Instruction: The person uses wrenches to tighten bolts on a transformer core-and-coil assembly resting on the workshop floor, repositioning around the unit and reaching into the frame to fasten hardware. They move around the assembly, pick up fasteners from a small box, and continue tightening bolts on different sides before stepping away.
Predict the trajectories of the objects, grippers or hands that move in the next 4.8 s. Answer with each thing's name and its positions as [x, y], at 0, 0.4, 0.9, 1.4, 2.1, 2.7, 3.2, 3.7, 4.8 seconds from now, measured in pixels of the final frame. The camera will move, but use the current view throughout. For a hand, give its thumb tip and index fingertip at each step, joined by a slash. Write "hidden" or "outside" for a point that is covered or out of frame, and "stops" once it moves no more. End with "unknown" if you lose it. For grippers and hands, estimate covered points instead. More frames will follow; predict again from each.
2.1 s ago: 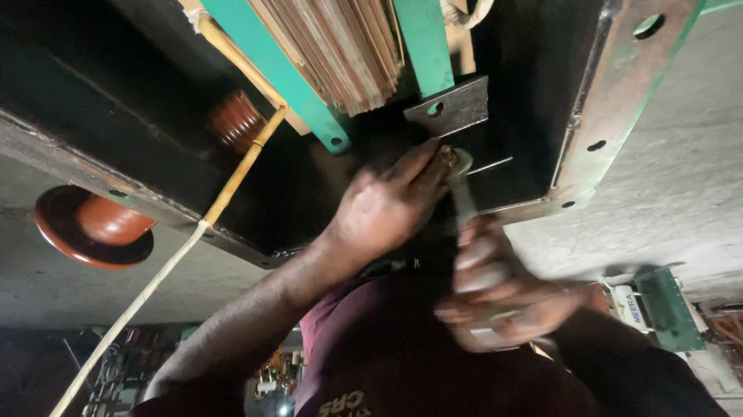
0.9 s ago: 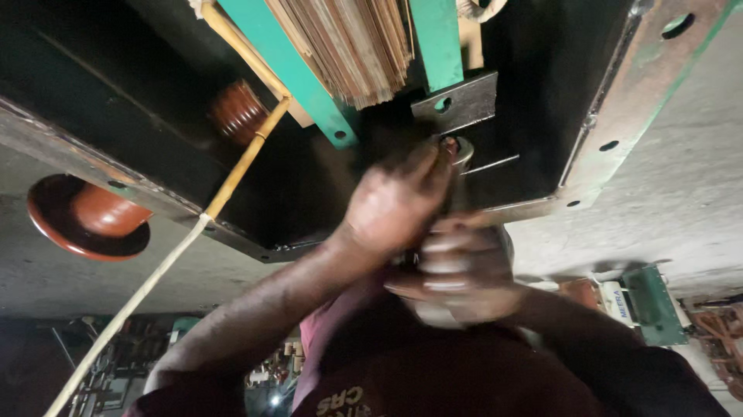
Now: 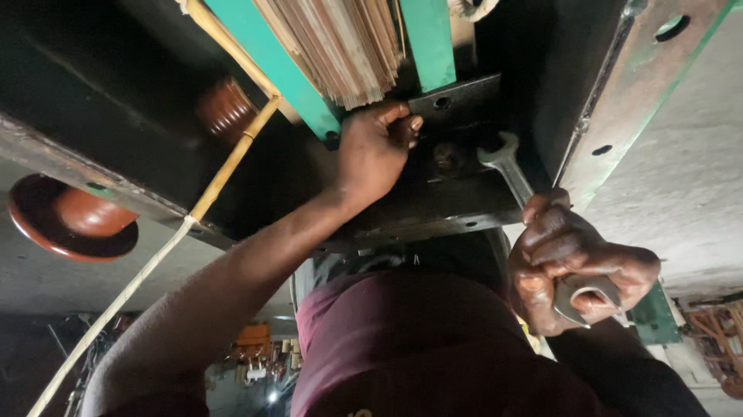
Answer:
steel double open-ended wrench: [535, 215] [519, 209] [528, 212] [534, 207] [441, 230] [537, 206] [538, 208] [442, 227] [427, 224]
left hand: [418, 120]/[410, 130] [422, 119]/[414, 128] [423, 122]/[408, 128] [426, 125]/[412, 127] [429, 192]/[457, 146] [443, 185]/[441, 143] [440, 184]/[450, 142] [435, 188]/[453, 139] [424, 179]/[446, 141]
right hand: [530, 272]/[593, 269] [512, 267]/[574, 255] [538, 275]/[594, 253] [585, 254]/[610, 231] [410, 297]/[435, 292] [610, 255]/[631, 223] [624, 245]/[628, 222] [376, 280]/[423, 265] [361, 287]/[384, 285]

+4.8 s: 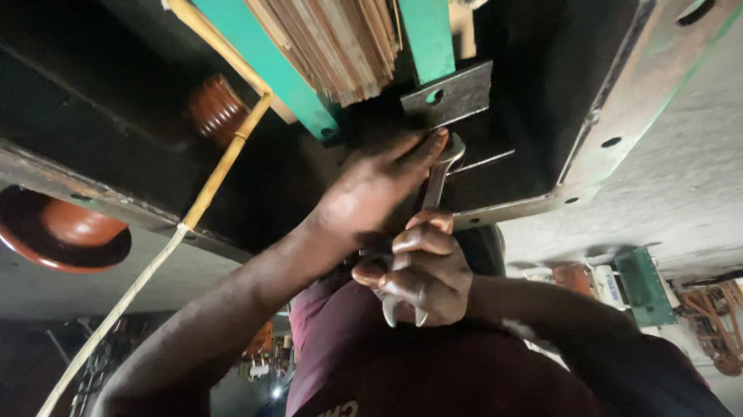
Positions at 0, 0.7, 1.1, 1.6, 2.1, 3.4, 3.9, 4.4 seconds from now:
steel double open-ended wrench: [428, 218] [544, 202] [554, 196] [652, 247] [520, 143] outside hidden hidden
left hand: [424, 172]/[446, 132] [416, 114]/[404, 125] [419, 112]/[403, 123] [412, 77]/[414, 66] [449, 200]/[466, 137] outside outside [558, 124]/[556, 106]
right hand: [364, 284]/[388, 281] [550, 266]/[611, 250] [567, 253]/[627, 237] [669, 280]/[727, 248] [538, 126]/[532, 84] [545, 187]/[548, 176] [516, 222]/[515, 215] [537, 239]/[520, 241]

